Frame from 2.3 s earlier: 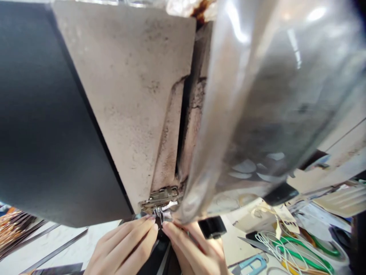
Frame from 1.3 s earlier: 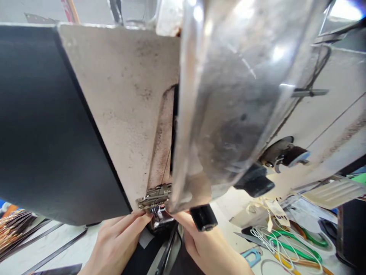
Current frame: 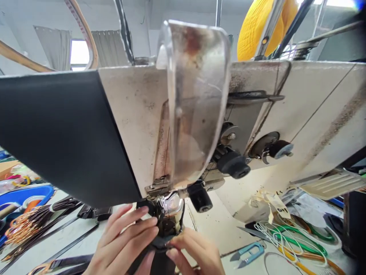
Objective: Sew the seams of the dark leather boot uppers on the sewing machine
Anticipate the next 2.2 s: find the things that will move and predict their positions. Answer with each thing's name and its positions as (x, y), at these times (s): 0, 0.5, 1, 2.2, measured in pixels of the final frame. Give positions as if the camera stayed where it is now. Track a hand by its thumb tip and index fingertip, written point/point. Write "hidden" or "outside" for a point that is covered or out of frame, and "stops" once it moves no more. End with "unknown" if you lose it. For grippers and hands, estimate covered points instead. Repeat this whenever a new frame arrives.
dark leather boot upper with strap: (162, 258) (161, 267) (168, 264) (167, 268)
left hand: (140, 236)/(150, 228) (166, 229)/(160, 229) (156, 230)/(164, 232) (153, 233)/(167, 241)
right hand: (172, 250)/(169, 253) (171, 226)/(167, 232) (173, 217)/(173, 230) (182, 242)/(173, 245)

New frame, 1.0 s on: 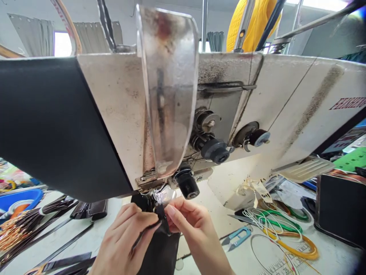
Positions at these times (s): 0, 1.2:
left hand: (150, 221)/(157, 222) (147, 224)/(161, 230)
right hand: (166, 208)/(166, 220) (175, 230)/(166, 232)

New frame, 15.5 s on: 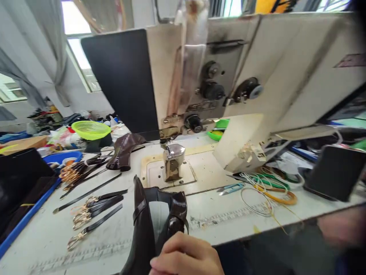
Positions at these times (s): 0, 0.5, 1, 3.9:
dark leather boot upper with strap: hidden (202, 244) (213, 245) hidden

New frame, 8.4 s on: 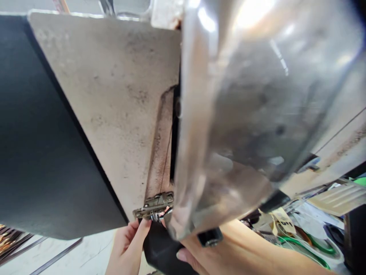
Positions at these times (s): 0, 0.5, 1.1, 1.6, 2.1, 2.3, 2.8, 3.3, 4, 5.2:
dark leather boot upper: (163, 251) (165, 251) (165, 256) (164, 259) (155, 262) (152, 258) (154, 257) (143, 269) (157, 258) (157, 263)
thin dark leather strap with buckle: hidden hidden hidden hidden hidden hidden hidden (103, 257) (131, 254) (131, 252)
left hand: (152, 218)/(156, 223) (156, 217)/(157, 226) (160, 216)/(151, 227) (157, 216)/(149, 231) (155, 235)/(163, 226) (156, 235)/(165, 223) unknown
right hand: (171, 243)/(180, 244) (180, 252)/(171, 237) (182, 256)/(166, 223) (177, 251)/(180, 242) (184, 264)/(161, 242) (191, 270)/(165, 251) (184, 252)/(162, 239) outside/(143, 265) outside/(154, 274) outside/(150, 274)

